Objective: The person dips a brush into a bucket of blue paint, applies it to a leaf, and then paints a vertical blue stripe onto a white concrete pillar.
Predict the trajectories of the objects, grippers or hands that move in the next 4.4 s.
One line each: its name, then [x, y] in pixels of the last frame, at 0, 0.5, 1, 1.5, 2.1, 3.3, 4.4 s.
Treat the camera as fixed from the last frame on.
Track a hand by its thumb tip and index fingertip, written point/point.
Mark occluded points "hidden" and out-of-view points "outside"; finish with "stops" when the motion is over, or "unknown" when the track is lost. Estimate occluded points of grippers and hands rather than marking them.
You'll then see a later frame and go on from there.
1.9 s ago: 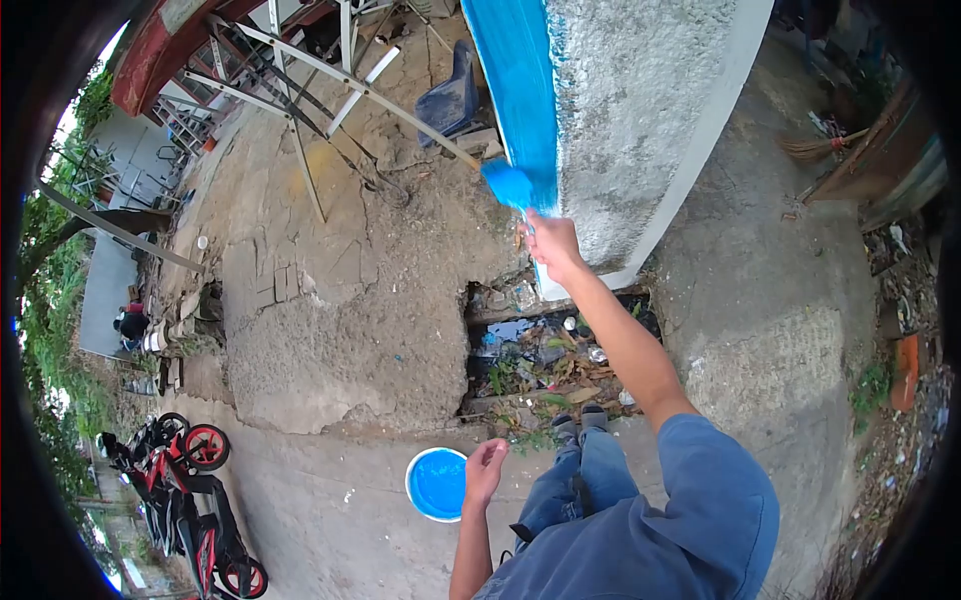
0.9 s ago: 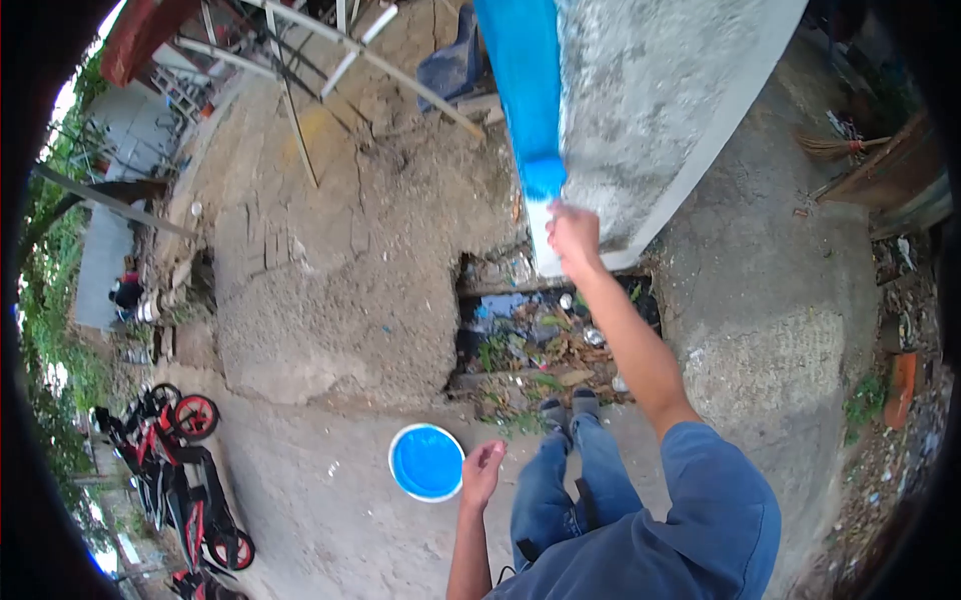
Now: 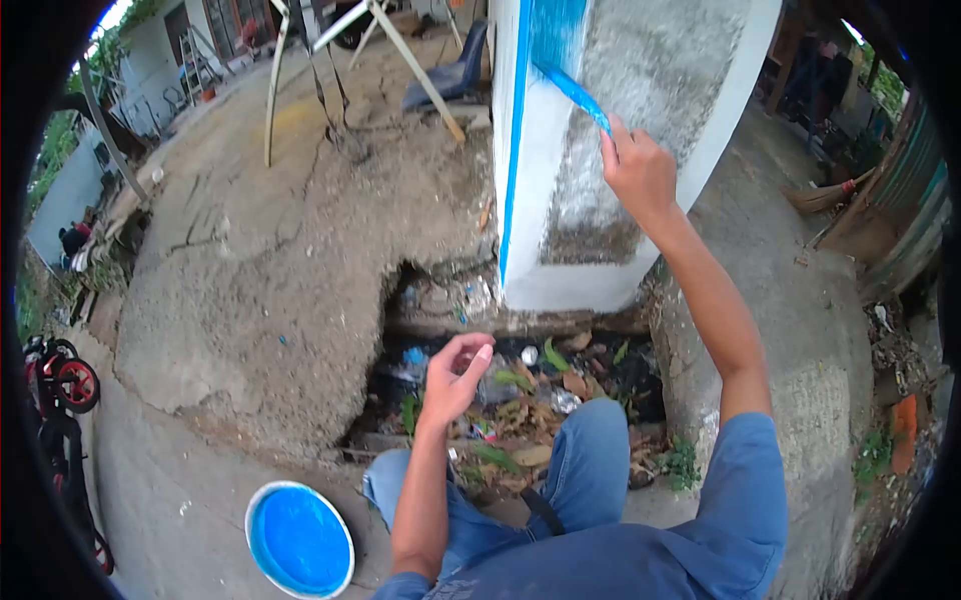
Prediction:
blue paintbrush: [580, 97] [555, 145] outside [556, 148] outside [304, 439] [307, 524]
left hand: [488, 350]/[487, 342] [468, 350]/[463, 339] [474, 348]/[471, 339] [471, 351]/[467, 341] [477, 347]/[476, 338] [420, 534]/[433, 523] [327, 552]/[341, 529]
right hand: [607, 140]/[613, 121] [588, 182]/[591, 175] outside [592, 175]/[595, 175] outside [313, 425]/[320, 419] [302, 524]/[310, 515]

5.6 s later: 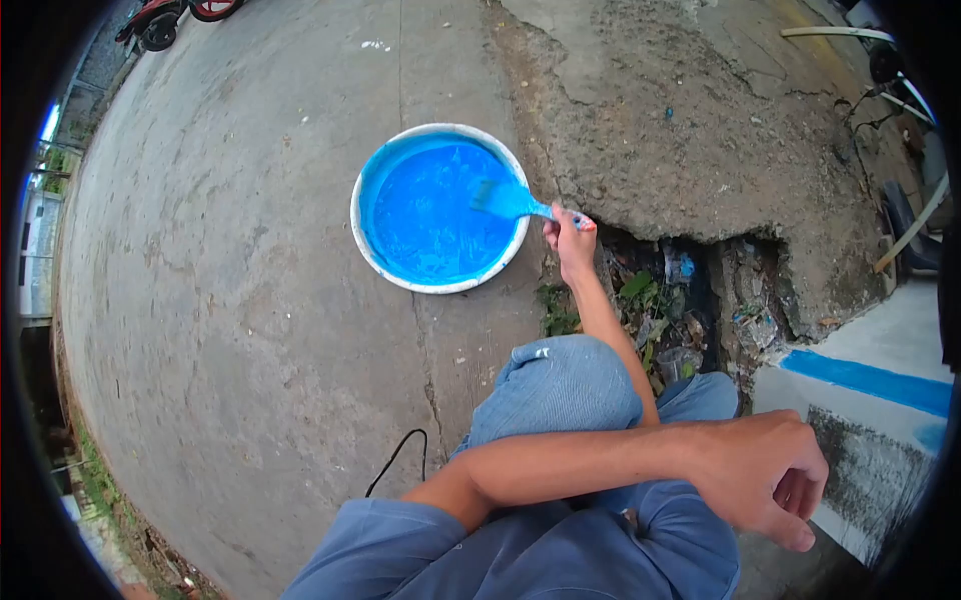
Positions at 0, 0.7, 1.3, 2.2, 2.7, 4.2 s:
blue paintbrush: [522, 204] [529, 191] [859, 375] hidden hidden hidden
left hand: [793, 542]/[788, 518] [794, 547]/[796, 515] [825, 502]/[829, 487] [848, 454]/[839, 454] [843, 462]/[835, 460] [838, 479]/[836, 474]
right hand: [556, 204]/[552, 222] [573, 201]/[563, 213] [860, 419]/[851, 419] unknown

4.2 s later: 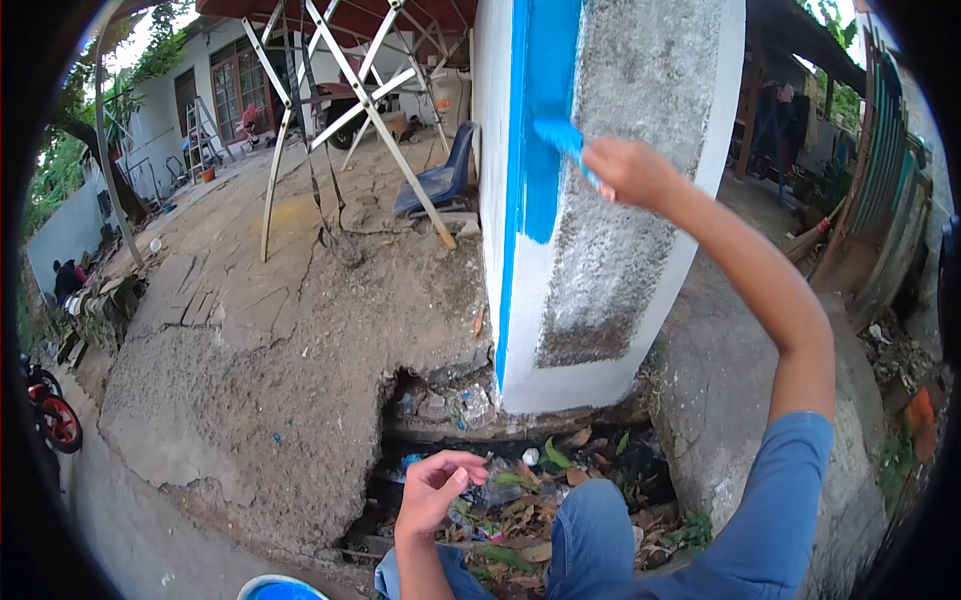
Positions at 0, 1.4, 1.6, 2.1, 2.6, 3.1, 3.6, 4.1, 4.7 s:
blue paintbrush: [568, 141] [549, 242] [540, 324] [571, 63] [572, 17] [550, 265] [536, 341] [553, 164] [520, 344]
left hand: [470, 471]/[479, 460] [478, 506]/[484, 489] [480, 514]/[486, 497] [459, 483]/[469, 474] [435, 469]/[449, 465] [452, 500]/[462, 485] [455, 515]/[466, 497] [466, 511]/[473, 494] [466, 523]/[473, 504]
right hand: [591, 180]/[595, 166] [570, 300]/[573, 278] [558, 364]/[560, 352] [583, 97]/[599, 91] [585, 51]/[590, 38] [572, 309]/[573, 293] [554, 361]/[554, 354] [568, 203]/[578, 194] [540, 360]/[539, 351]

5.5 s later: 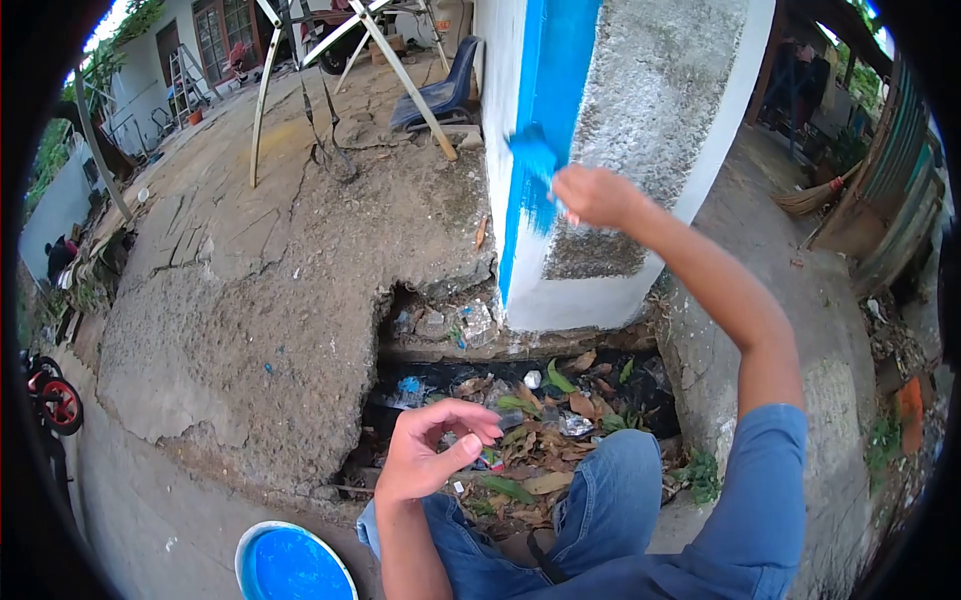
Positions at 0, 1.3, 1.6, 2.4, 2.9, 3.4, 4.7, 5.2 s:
blue paintbrush: [541, 160] outside outside outside [561, 18] [565, 122] [547, 208] [541, 297]
left hand: [485, 442]/[490, 419] [424, 376]/[439, 371] [443, 390]/[457, 381] [444, 390]/[463, 385] [441, 384]/[460, 380] [441, 386]/[458, 379] [459, 400]/[470, 384] [483, 400]/[497, 390]
right hand: [563, 206]/[563, 192] outside [584, 26]/[599, 12] outside [575, 56]/[585, 47] [583, 135]/[586, 126] [573, 244]/[575, 230] [590, 272]/[569, 291]

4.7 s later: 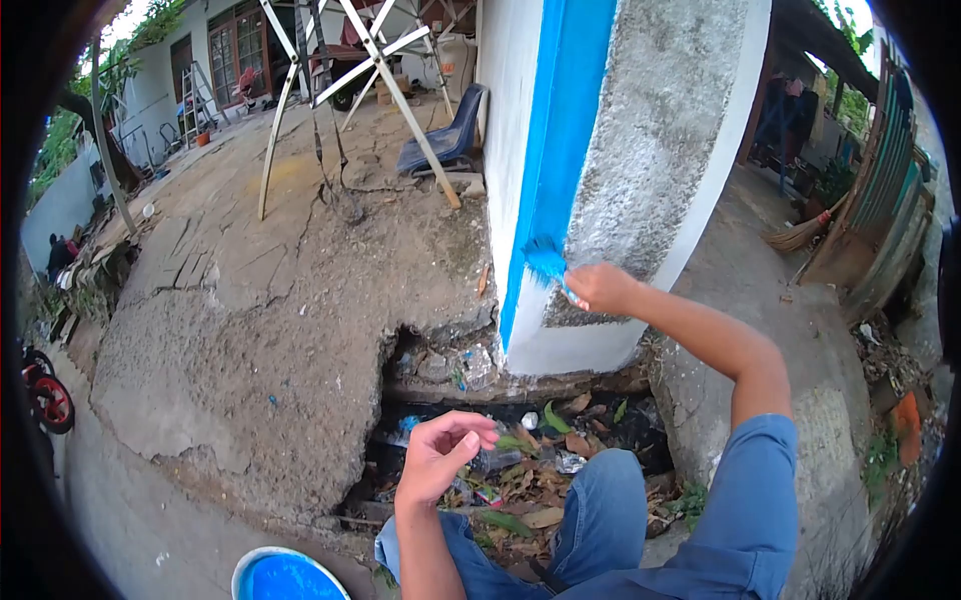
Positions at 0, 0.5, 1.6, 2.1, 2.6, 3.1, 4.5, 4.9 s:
blue paintbrush: [551, 265] [545, 345] [546, 302] [596, 128] [534, 332] [549, 285] [597, 109] outside
left hand: [480, 434]/[488, 421] [502, 434]/[511, 426] [521, 392]/[531, 392] [516, 385]/[525, 387] [529, 434]/[530, 423] [529, 438]/[530, 425] [486, 400]/[496, 399] [474, 400]/[486, 399]
right hand: [573, 298]/[576, 286] [589, 323]/[569, 340] [548, 312]/[546, 317] [600, 153]/[588, 162] [534, 353]/[529, 359] [551, 299]/[552, 311] [595, 108]/[604, 120] [625, 9]/[624, 17]

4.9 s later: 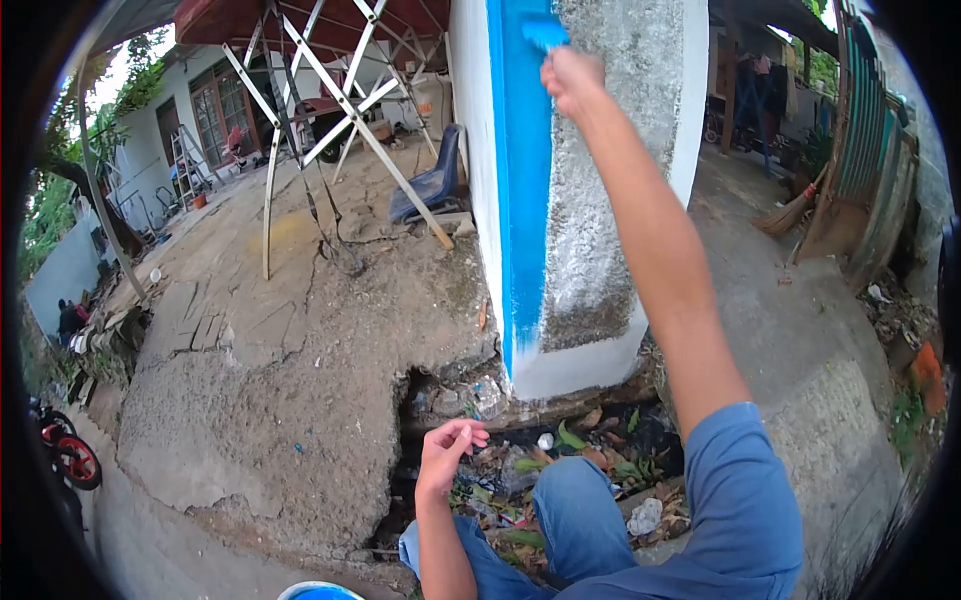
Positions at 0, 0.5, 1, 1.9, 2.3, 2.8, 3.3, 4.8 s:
blue paintbrush: [548, 36] [542, 342] [545, 247] [526, 201] [527, 240] outside [539, 161] [539, 299]
left hand: [470, 428]/[481, 426] [475, 428]/[484, 425] [476, 422]/[486, 420] [480, 426]/[488, 423] [481, 422]/[492, 421] [484, 423]/[495, 421] [509, 419]/[518, 416] [528, 450]/[528, 440]
right hand: [552, 52]/[551, 61] [544, 357]/[544, 363] [554, 254]/[554, 253] [549, 241]/[550, 237] [557, 252]/[561, 254] [542, 5]/[548, 7] [561, 204]/[563, 203] [536, 324]/[537, 336]

